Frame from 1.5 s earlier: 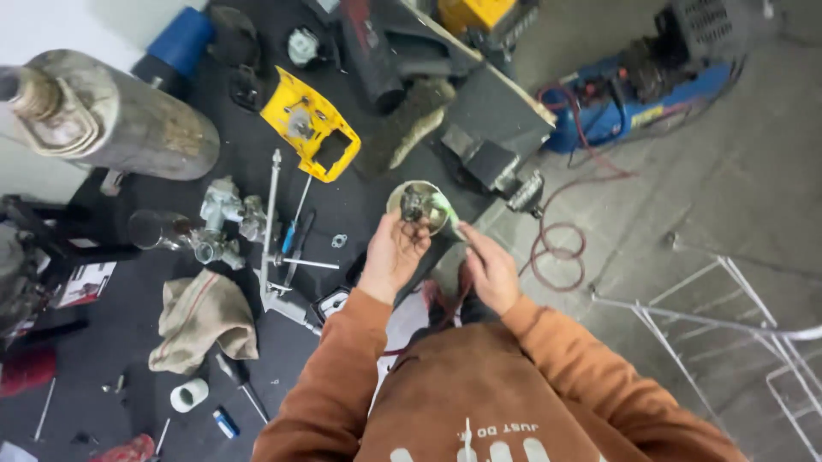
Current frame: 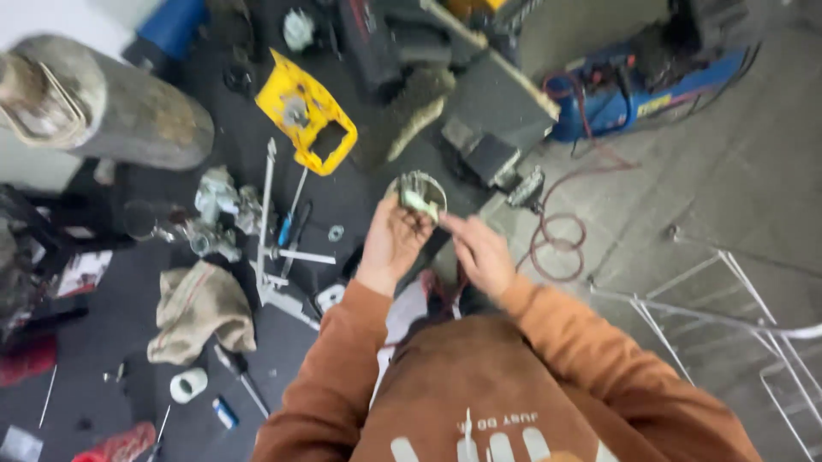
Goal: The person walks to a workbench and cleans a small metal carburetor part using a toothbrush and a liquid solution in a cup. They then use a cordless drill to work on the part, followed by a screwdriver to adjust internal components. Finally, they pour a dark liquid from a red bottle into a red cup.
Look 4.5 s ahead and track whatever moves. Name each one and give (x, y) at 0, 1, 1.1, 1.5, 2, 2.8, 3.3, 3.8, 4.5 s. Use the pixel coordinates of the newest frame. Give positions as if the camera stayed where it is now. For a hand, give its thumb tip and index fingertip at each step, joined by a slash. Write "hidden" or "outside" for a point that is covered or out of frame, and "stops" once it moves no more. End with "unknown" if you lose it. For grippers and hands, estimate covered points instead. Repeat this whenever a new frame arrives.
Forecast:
small metal carburetor: (412, 196) (416, 205) (417, 206) (406, 212) (403, 208) (403, 208) (404, 207) (405, 208) (409, 213)
green and white toothbrush: (439, 216) (454, 221) (453, 223) (442, 227) (442, 218) (437, 234) (441, 233) (439, 234) (432, 233)
left hand: (395, 200)/(415, 202) (420, 223)/(404, 178) (425, 228)/(408, 180) (420, 227)/(405, 197) (419, 223)/(404, 194) (414, 217)/(399, 187) (414, 220)/(404, 187) (420, 220)/(404, 190) (424, 222)/(409, 199)
right hand: (461, 241)/(449, 218) (465, 241)/(459, 217) (466, 239)/(459, 214) (464, 254)/(452, 225) (460, 249)/(448, 223) (453, 254)/(441, 229) (458, 255)/(443, 228) (457, 257)/(442, 227) (458, 268)/(442, 237)

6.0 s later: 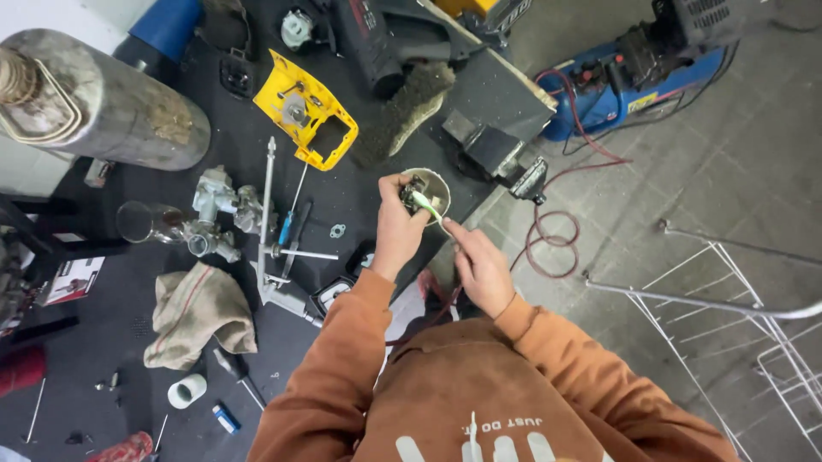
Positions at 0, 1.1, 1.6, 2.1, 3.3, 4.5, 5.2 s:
left hand: (426, 204)/(405, 179) (388, 184)/(407, 169) (394, 187)/(421, 184) (394, 192)/(427, 189) (401, 189)/(402, 183) (399, 189)/(399, 181) (393, 183)/(404, 178)
right hand: (459, 253)/(446, 223) (465, 249)/(453, 221) (461, 251)/(448, 223) (463, 251)/(450, 225) (469, 241)/(457, 215) (458, 248)/(445, 215) (473, 238)/(451, 208)

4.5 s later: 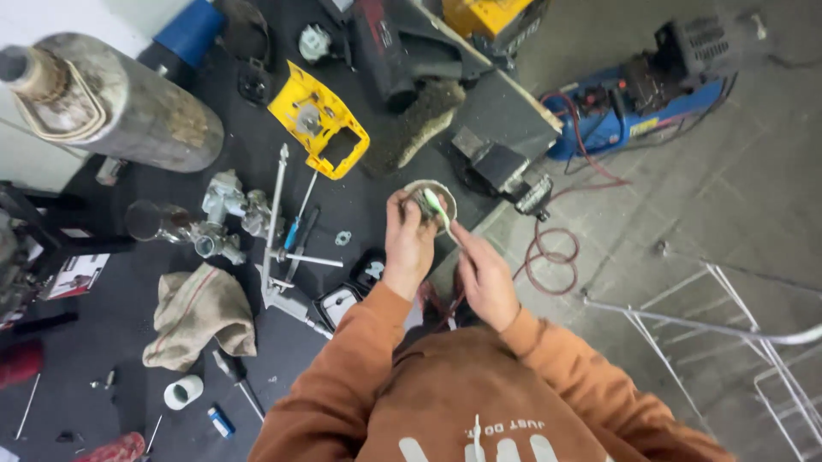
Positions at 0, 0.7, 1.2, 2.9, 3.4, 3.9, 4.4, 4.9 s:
small metal carburetor: (423, 205) (420, 211) (429, 209) (447, 216) (168, 413) (148, 426) (150, 425) (161, 423)
green and white toothbrush: (447, 225) (453, 224) (457, 215) (569, 150) (460, 199) (279, 379) (244, 402) (236, 380)
left hand: (406, 198)/(406, 190) (400, 192)/(412, 187) (411, 194)/(423, 188) (458, 227)/(441, 199) (183, 408)/(160, 401) (159, 430)/(140, 424) (159, 427)/(141, 419) (168, 422)/(150, 413)
right hand: (462, 258)/(451, 225) (478, 248)/(457, 218) (483, 248)/(462, 214) (562, 184)/(576, 154) (476, 222)/(479, 203) (289, 402)/(287, 378) (256, 417)/(250, 398) (245, 394)/(242, 378)

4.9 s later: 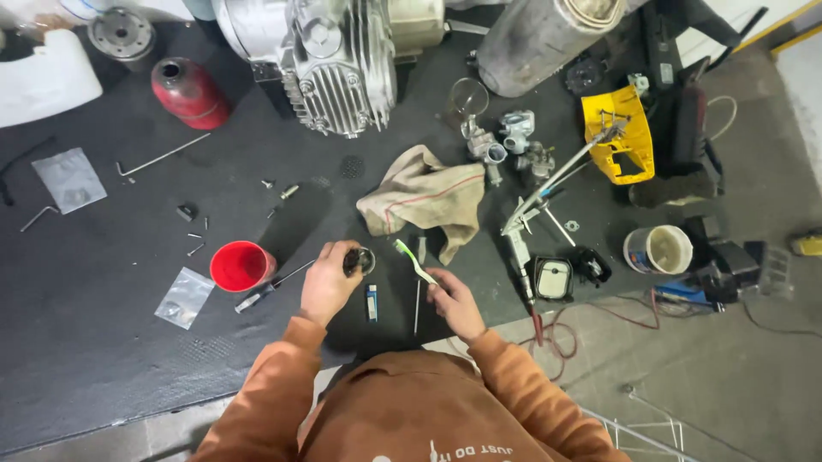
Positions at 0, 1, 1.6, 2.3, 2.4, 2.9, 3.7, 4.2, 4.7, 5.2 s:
small metal carburetor: (355, 262) (338, 262) (342, 259) (341, 256) (341, 260) (337, 267) (330, 261) stops
green and white toothbrush: (421, 269) (369, 273) (378, 282) (374, 276) (374, 278) (369, 273) (362, 273) (388, 278) (366, 274) (360, 278)
left hand: (359, 266)/(354, 246) (331, 274)/(323, 254) (329, 271)/(324, 250) (328, 269)/(326, 247) (329, 271)/(327, 248) (334, 271)/(327, 253) (330, 269)/(323, 251) (327, 267)/(320, 244) (331, 272)/(330, 248) (331, 273)/(330, 249)
right hand: (429, 287)/(423, 272) (370, 284)/(361, 274) (377, 292)/(376, 279) (376, 293)/(373, 279) (376, 294)/(373, 279) (370, 291)/(366, 277) (369, 293)/(364, 278) (389, 295)/(390, 280) (372, 293)/(366, 281) (369, 299)/(363, 284)

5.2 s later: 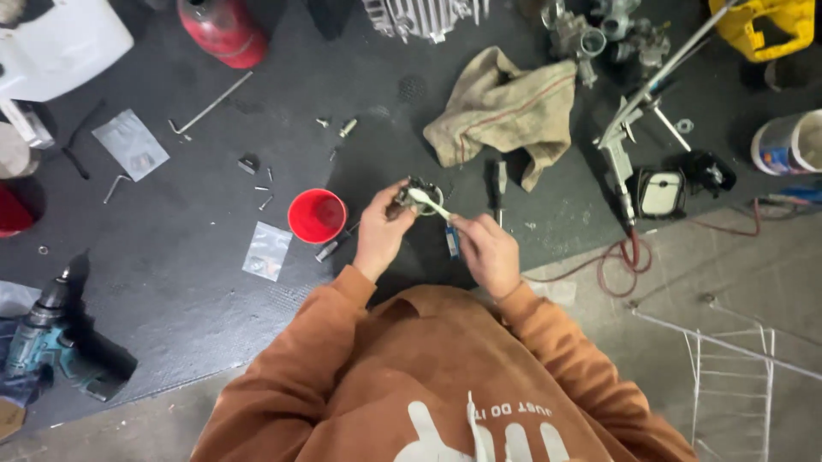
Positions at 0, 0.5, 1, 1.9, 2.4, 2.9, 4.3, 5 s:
small metal carburetor: (410, 195) (408, 192) (403, 192) (426, 200) stops
green and white toothbrush: (443, 213) (444, 210) (528, 202) (530, 203) stops
beige rag with red stripe: (505, 113) (505, 113) (505, 113) (505, 113) (505, 113) (537, 105) (463, 93) (463, 93)
teal and black cordless drill: (58, 340) (58, 340) (58, 340) (58, 340) (58, 340) (58, 340) (45, 327) (216, 364)
left hand: (414, 210)/(410, 185) (410, 209)/(403, 184) (410, 206)/(405, 179) (426, 210)/(424, 188) (462, 211)/(461, 167) (540, 77)/(542, 63) (108, 340)/(83, 359) (242, 437)/(293, 371)
right hand: (462, 235)/(455, 220) (463, 232)/(456, 217) (544, 225)/(543, 209) (520, 226)/(519, 210) (534, 161)/(547, 129) (573, 76)/(562, 77) (510, 147)/(505, 150) outside/(195, 383)

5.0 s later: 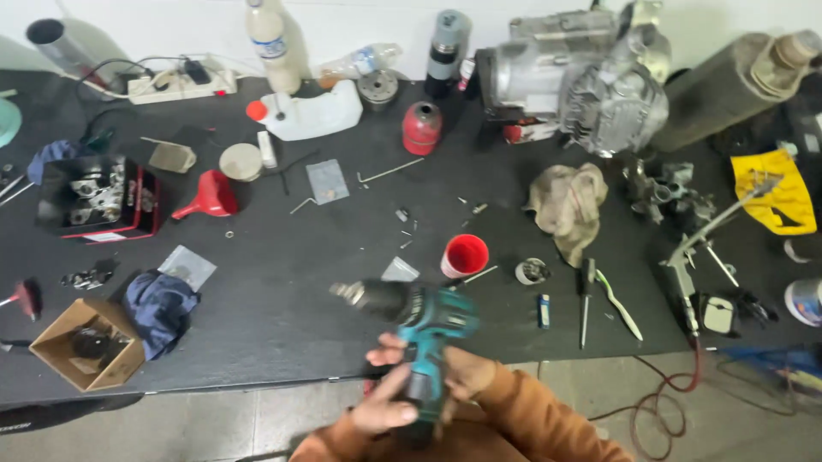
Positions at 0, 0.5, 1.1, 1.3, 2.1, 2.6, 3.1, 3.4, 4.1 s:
teal and black cordless drill: (424, 327) (676, 376) (658, 376) (660, 371) (663, 356) (625, 325) (624, 314) (625, 312) (616, 316)
left hand: (406, 409)/(438, 373) (517, 394)/(506, 382) (599, 346)/(601, 326) (604, 332)/(611, 329) (583, 321)/(578, 305) (548, 284)/(552, 258) stops
right hand: (450, 394)/(387, 346) (669, 404)/(632, 361) (640, 393)/(628, 375) (637, 388)/(628, 375) (649, 368)/(632, 363) (609, 341)/(606, 348) (610, 332)/(609, 335) (610, 328)/(609, 331) (607, 336)/(608, 332)

